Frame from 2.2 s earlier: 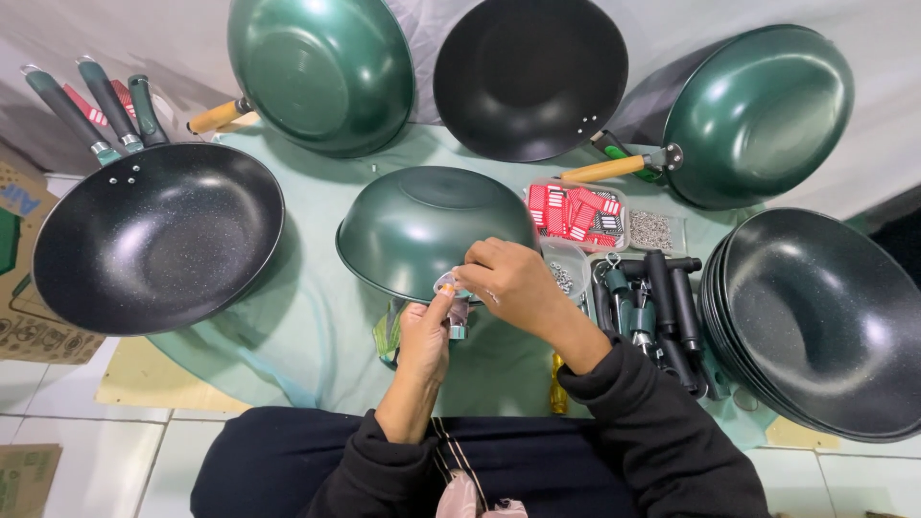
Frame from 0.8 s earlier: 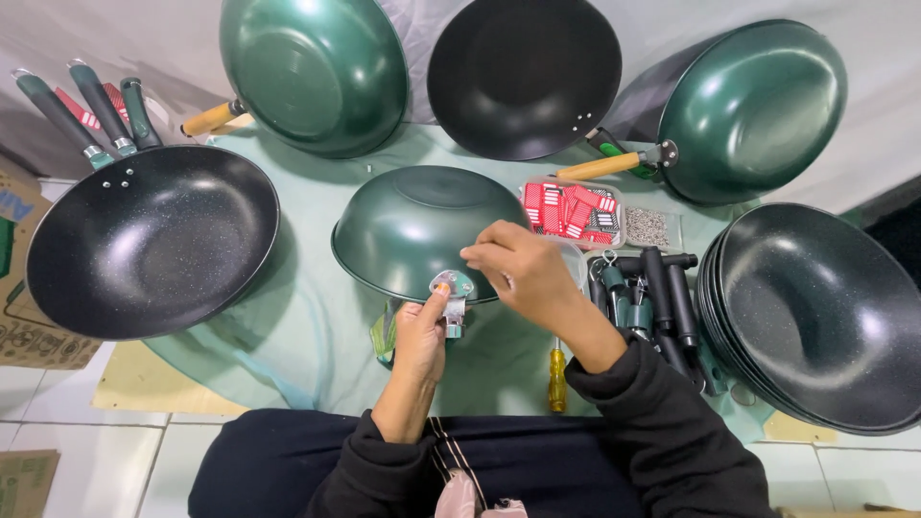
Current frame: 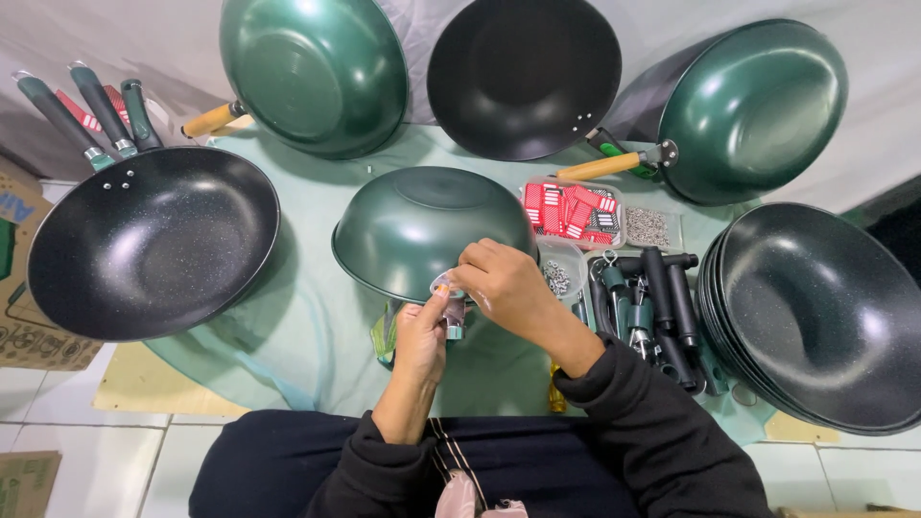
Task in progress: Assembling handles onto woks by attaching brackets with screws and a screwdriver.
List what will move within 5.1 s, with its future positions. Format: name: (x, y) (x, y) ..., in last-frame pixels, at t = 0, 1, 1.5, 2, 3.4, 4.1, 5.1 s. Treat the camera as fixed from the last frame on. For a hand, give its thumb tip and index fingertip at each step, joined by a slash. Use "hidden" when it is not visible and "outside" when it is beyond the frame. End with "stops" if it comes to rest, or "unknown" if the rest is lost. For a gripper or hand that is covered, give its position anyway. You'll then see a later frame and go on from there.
left hand: (445, 287)/(450, 291) (444, 287)/(446, 303) (446, 283)/(433, 306) (431, 282)/(437, 305) stops
right hand: (443, 277)/(457, 280) (447, 274)/(464, 278) (467, 258)/(471, 259) (449, 270)/(457, 279) (447, 270)/(457, 278) (465, 253)/(468, 255) (449, 269)/(463, 272)

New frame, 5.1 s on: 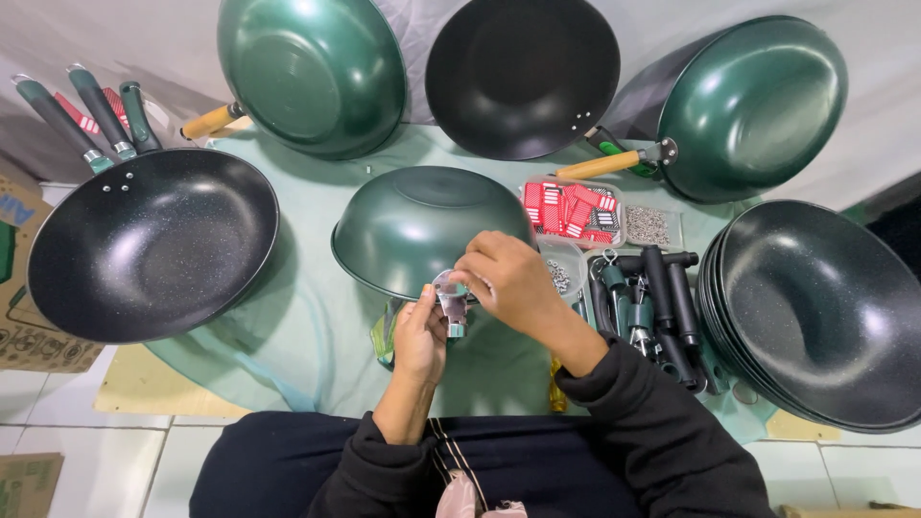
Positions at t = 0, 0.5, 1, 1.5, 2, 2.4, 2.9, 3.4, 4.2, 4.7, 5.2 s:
left hand: (424, 281)/(432, 306) (423, 282)/(429, 306) (425, 282)/(435, 302) (424, 282)/(432, 304) (425, 281)/(435, 303) (426, 281)/(437, 302) (425, 279)/(440, 289) (419, 272)/(428, 286) (430, 278)/(434, 281) (430, 283)/(426, 288) (425, 288)/(423, 292)
right hand: (447, 269)/(462, 271) (456, 262)/(455, 273) (443, 271)/(460, 278) (457, 260)/(462, 261) (448, 270)/(455, 278) (444, 270)/(459, 274) (509, 216)/(512, 212) (562, 249)/(561, 248) (551, 253)/(549, 248) (557, 250)/(553, 249) (495, 358)/(501, 352)

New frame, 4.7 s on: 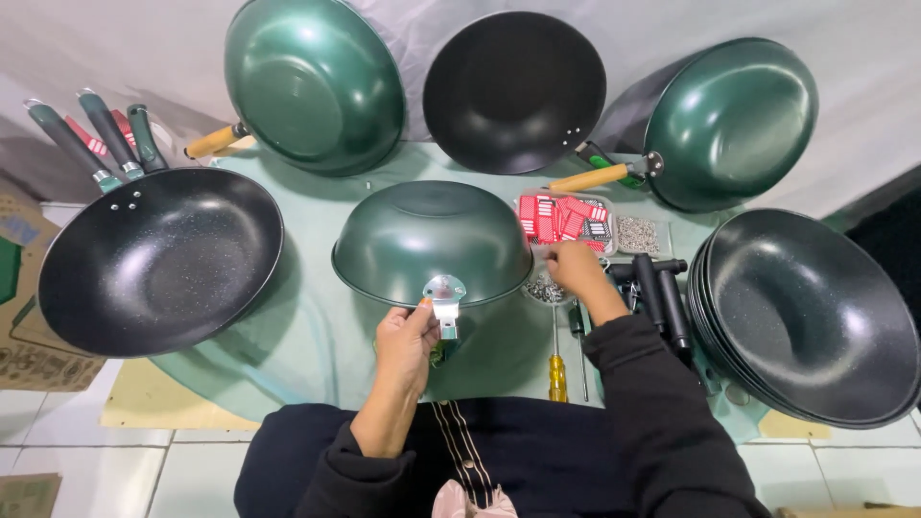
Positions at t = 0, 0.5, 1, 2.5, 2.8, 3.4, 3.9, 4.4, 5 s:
right hand: (551, 263)/(548, 262) (494, 371)/(500, 365) (433, 333)/(437, 342) (450, 314)/(442, 311) (451, 313)/(444, 313) (430, 328)/(428, 330) (467, 405)/(465, 404) (434, 356)/(441, 354) (565, 277)/(563, 275)

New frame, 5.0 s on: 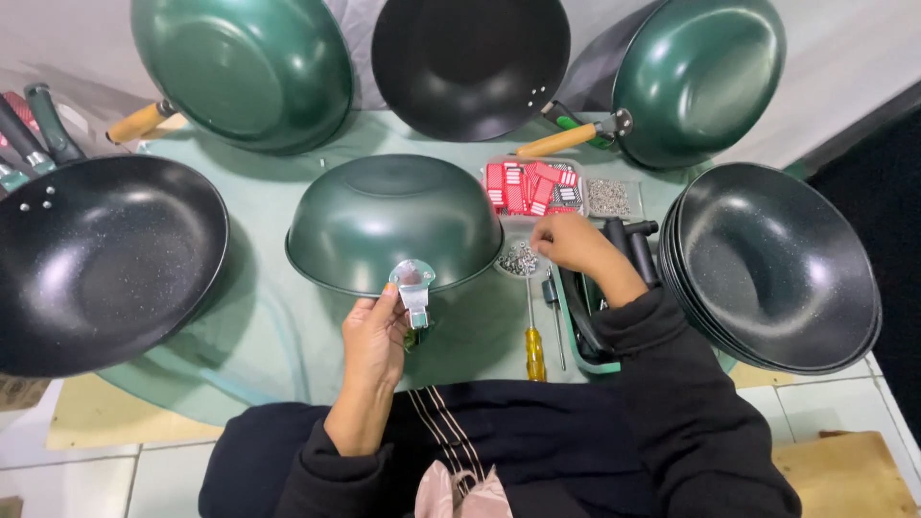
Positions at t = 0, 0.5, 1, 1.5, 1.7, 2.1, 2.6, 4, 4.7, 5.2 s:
shiny metal handle bracket: (413, 288) (411, 293) (414, 294) (418, 300) (418, 306) stops
right hand: (537, 247)/(535, 246) (509, 242)/(513, 240) (523, 234)/(516, 223) (407, 275)/(397, 275) (391, 285)/(394, 289) (388, 286)/(402, 289) (384, 294)/(408, 291) (382, 288)/(407, 287) stops

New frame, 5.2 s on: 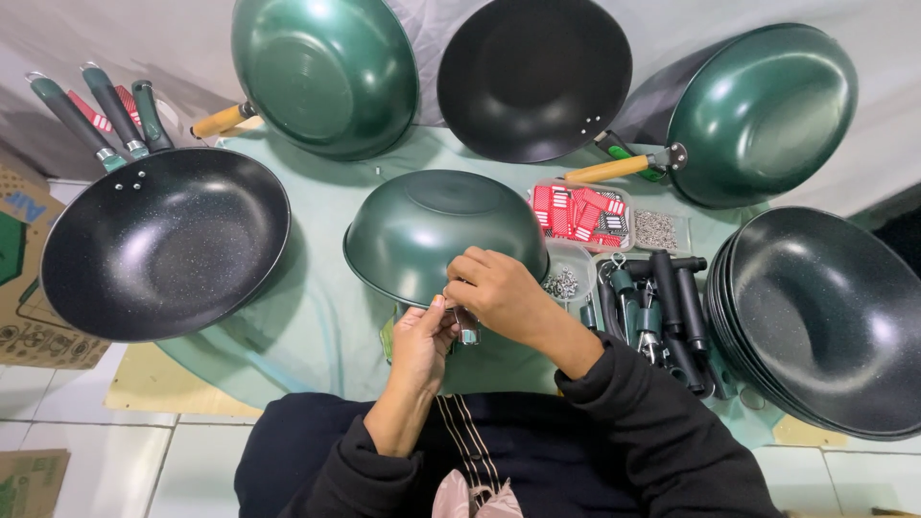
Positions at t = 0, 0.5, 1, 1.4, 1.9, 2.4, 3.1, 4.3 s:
right hand: (436, 288)/(460, 294) (454, 276)/(462, 273) (439, 290)/(459, 296) (435, 297)/(457, 292) (447, 281)/(455, 286) (441, 285)/(461, 296) (460, 269)/(465, 268) (438, 291)/(462, 292)

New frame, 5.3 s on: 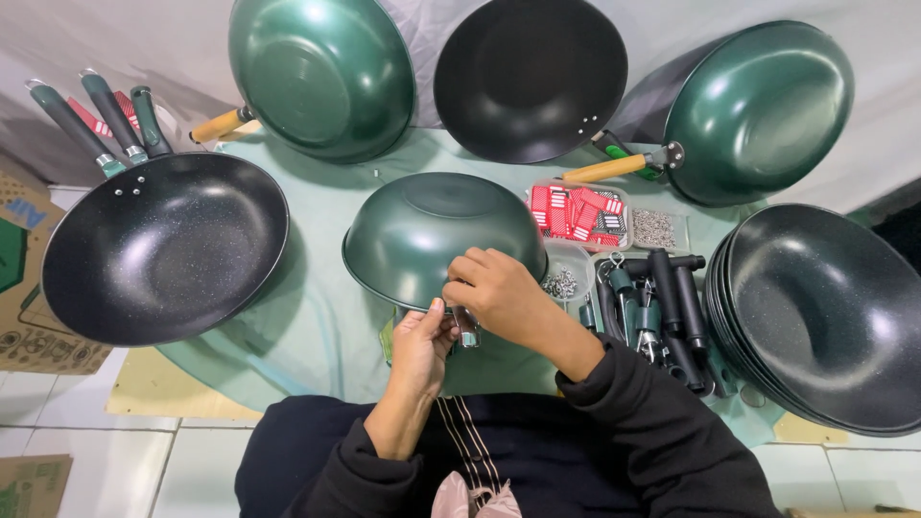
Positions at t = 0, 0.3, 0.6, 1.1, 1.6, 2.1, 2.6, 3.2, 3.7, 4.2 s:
green wok with black interior: (440, 239) (441, 239) (441, 239) (444, 239) (442, 236) (444, 208) (453, 201) (443, 242) stops
shiny metal handle bracket: (465, 319) (463, 321) (464, 310) (467, 316) (461, 296) (481, 253) (561, 207) (554, 239) (557, 247) (562, 248)
left hand: (437, 302)/(444, 307) (436, 302)/(444, 305) (438, 300)/(443, 304) (441, 301)/(448, 304) (437, 289)/(441, 289) (457, 241)/(460, 248) (544, 186)/(533, 196) (533, 244)/(530, 243) (525, 274)/(527, 269) (571, 311)/(572, 313)
right hand: (440, 287)/(460, 295) (437, 286)/(459, 293) (451, 277)/(462, 279) (443, 286)/(461, 293) (508, 279)/(478, 255) (532, 254)/(527, 197) (527, 270)/(542, 231) (505, 298)/(502, 285) (503, 290)/(507, 294) (576, 308)/(576, 312)

